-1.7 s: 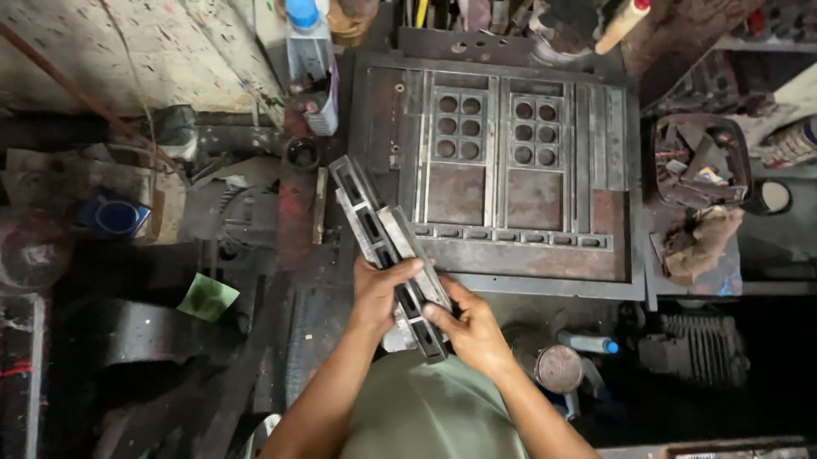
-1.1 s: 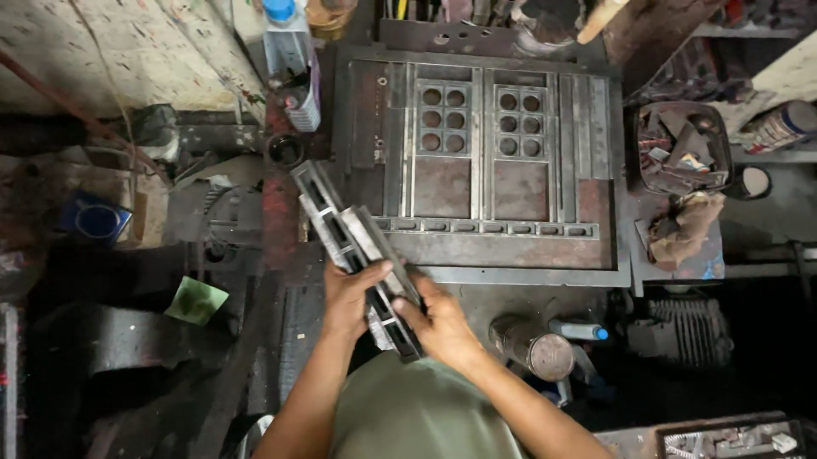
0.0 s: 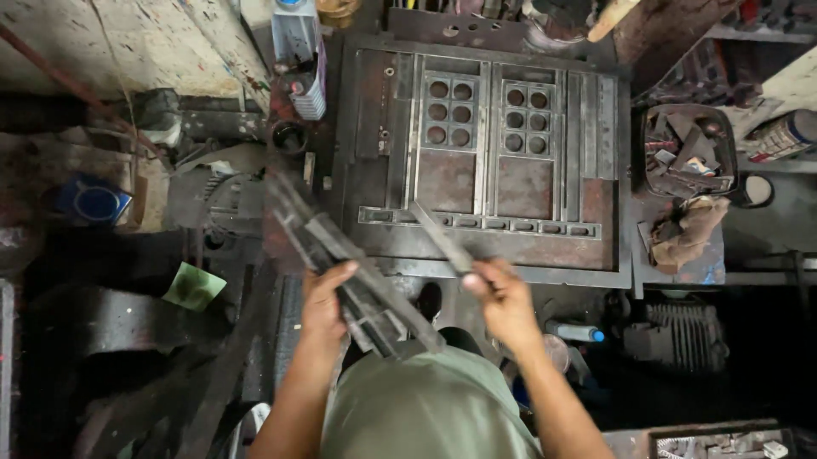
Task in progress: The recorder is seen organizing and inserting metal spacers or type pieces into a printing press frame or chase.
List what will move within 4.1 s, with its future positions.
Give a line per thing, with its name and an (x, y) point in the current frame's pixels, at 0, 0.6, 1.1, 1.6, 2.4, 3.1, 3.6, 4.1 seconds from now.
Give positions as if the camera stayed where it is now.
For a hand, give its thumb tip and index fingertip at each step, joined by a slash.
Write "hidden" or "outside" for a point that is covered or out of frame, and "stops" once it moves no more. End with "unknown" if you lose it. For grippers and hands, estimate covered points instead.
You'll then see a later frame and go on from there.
bundle of metal spacer bars: (347, 274) (367, 268) (385, 260) (399, 260) (445, 291) (526, 344) (557, 333) (599, 322)
left hand: (352, 267)/(344, 249) (378, 262)/(369, 253) (396, 267)/(389, 242) (402, 253)/(389, 237) (415, 296)/(431, 260) (518, 349)/(528, 327) (549, 350)/(551, 314) (532, 307)/(519, 273)
right hand: (468, 280)/(468, 270) (430, 308)/(432, 285) (437, 297)/(433, 277) (440, 300)/(437, 275) (446, 323)/(443, 300) (502, 364)/(510, 341) (526, 350)/(533, 331) (559, 338)/(567, 321)

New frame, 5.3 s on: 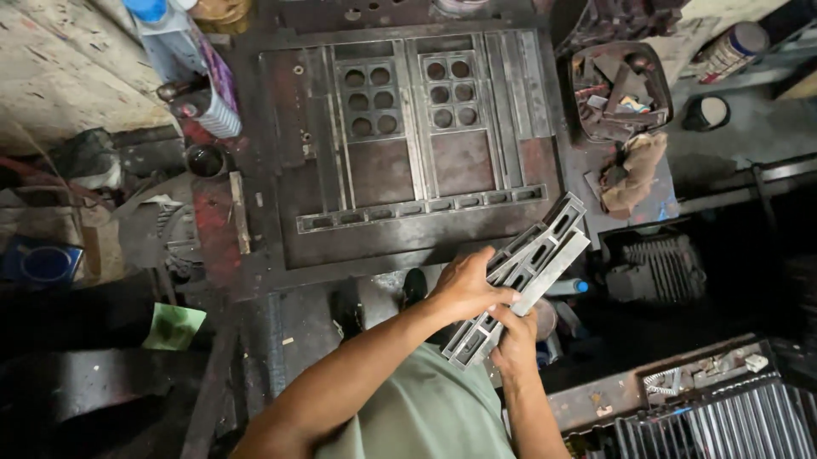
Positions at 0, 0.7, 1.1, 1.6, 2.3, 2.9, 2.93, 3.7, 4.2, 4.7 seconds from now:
bundle of metal spacer bars: (521, 278) (510, 275) (516, 279) (544, 286) (543, 295) (547, 290) (547, 289) (537, 307) (497, 341) (452, 363)
slotted metal spacer bar: hidden hidden (488, 283) (491, 235) (425, 234) (433, 230) stops
left hand: (515, 297)/(491, 264) (493, 283)/(493, 268) (498, 279)/(504, 261) (466, 253)/(459, 234) (429, 233)/(435, 221) (441, 245)/(440, 237) (441, 244)/(440, 236) (479, 329)/(479, 310) (502, 332)/(482, 306) (461, 382)/(469, 334)
right hand: (493, 307)/(497, 290) (503, 297)/(496, 279) (509, 295)/(502, 274) (503, 314)/(506, 306) (506, 321)/(505, 313) (511, 316)/(514, 306) (511, 316)/(515, 306) (512, 341)/(514, 330) (468, 372)/(481, 355) (422, 390)/(439, 367)

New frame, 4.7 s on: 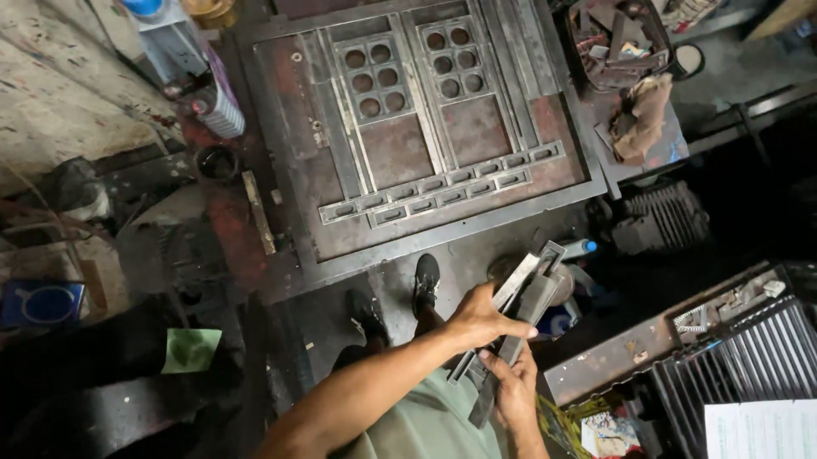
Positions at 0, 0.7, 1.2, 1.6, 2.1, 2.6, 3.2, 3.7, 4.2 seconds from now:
bundle of metal spacer bars: (513, 321) (490, 324) (461, 292) (448, 256) (454, 212) hidden hidden hidden hidden
left hand: (532, 333)/(525, 290) (501, 319)/(494, 300) (463, 282)/(440, 273) (447, 246)/(449, 236) (418, 224)/(418, 217) (387, 221)/(389, 220) (374, 217)/(374, 212) (369, 216)/(371, 213) (366, 217)/(368, 213)
right hand: (485, 354)/(497, 330) (477, 344)/(483, 326) (455, 302)/(455, 290) (446, 260)/(441, 248) (444, 212)/(447, 201) (419, 150)/(413, 140) (451, 158)/(448, 159) (461, 157)/(459, 158) (423, 179)/(432, 167)

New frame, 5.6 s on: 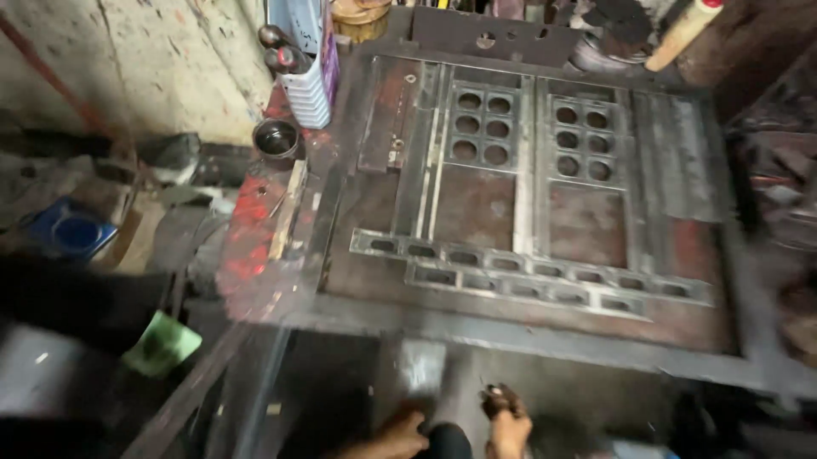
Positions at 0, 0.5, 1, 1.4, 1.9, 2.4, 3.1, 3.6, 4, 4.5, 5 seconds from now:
metal quoin with two sockets: (288, 209) (288, 209) (288, 209) (268, 234) (264, 248) (238, 263) (487, 369) (521, 362) (524, 365) (530, 367) (527, 346)
small dark spacer block: (495, 400) outside (625, 369) (557, 332) (558, 332) (555, 329) (581, 352) hidden hidden hidden hidden
left hand: (424, 445)/(420, 425) outside/(387, 458) (257, 273)/(234, 257) (262, 271)/(235, 256) (261, 266)/(239, 259) (210, 281)/(215, 283) (447, 380)/(447, 347) (485, 361)/(490, 334) (487, 355)/(487, 329) (487, 355)/(489, 323) (491, 345)/(494, 319)
right hand: (501, 392)/(505, 388) outside (592, 356)/(656, 332) (517, 345)/(566, 369) (514, 327)/(555, 358) (508, 329)/(550, 354) (572, 372)/(563, 335) (576, 376)/(583, 340) (582, 371)/(592, 345) (595, 364)/(601, 354) (586, 358)/(600, 328)

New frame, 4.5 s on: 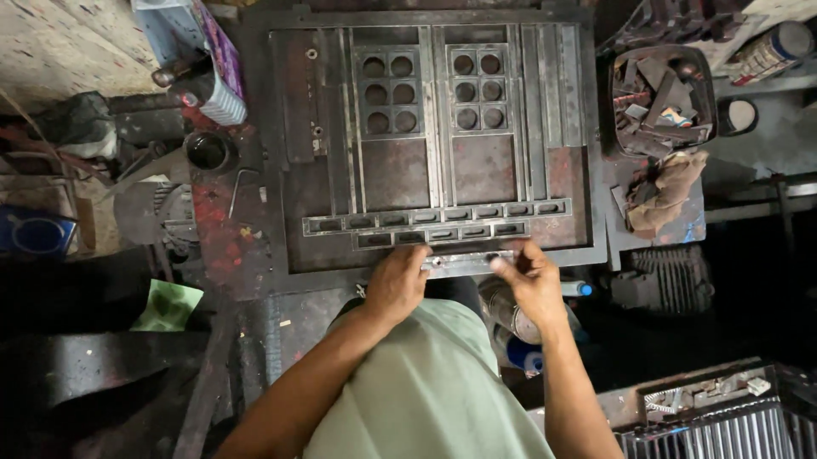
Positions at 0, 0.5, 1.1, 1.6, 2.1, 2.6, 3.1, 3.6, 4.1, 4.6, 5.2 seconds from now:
metal quoin with two sockets: (465, 263) (462, 248) stops
left hand: (429, 269)/(428, 249) (432, 261)/(432, 244) (419, 265)/(425, 247) (422, 273)/(422, 249) (416, 274)/(413, 255) (425, 281)/(422, 250) (423, 280)/(420, 249) (425, 277)/(417, 247) (424, 257)/(416, 259) (416, 264)/(409, 263) (423, 295)/(432, 265)
right hand: (497, 260)/(502, 253) (492, 257)/(501, 237) (495, 258)/(497, 240) (497, 267)/(499, 243) (492, 265)/(507, 247) (487, 262)/(505, 241) (488, 262)/(506, 242) (487, 259)/(506, 243) (490, 252)/(513, 253) (505, 256)/(520, 254) (470, 267)/(480, 259)

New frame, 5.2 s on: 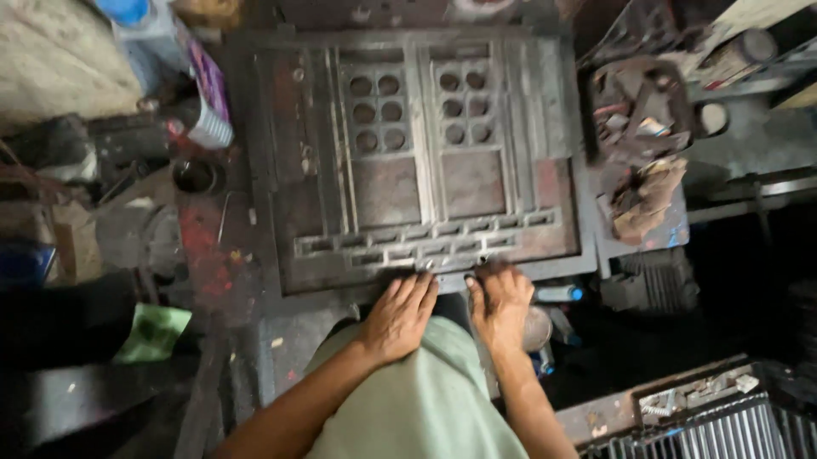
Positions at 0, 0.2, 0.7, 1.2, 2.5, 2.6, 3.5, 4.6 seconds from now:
left hand: (425, 311)/(432, 280) (425, 317)/(431, 285) (433, 306)/(432, 282) (447, 290)/(440, 275) (445, 293)/(439, 271) (446, 292)/(440, 271) (448, 291)/(439, 270) (440, 291)/(435, 268)
right hand: (469, 281)/(479, 272) (467, 277)/(480, 287) (468, 271)/(479, 272) outside outside outside outside outside

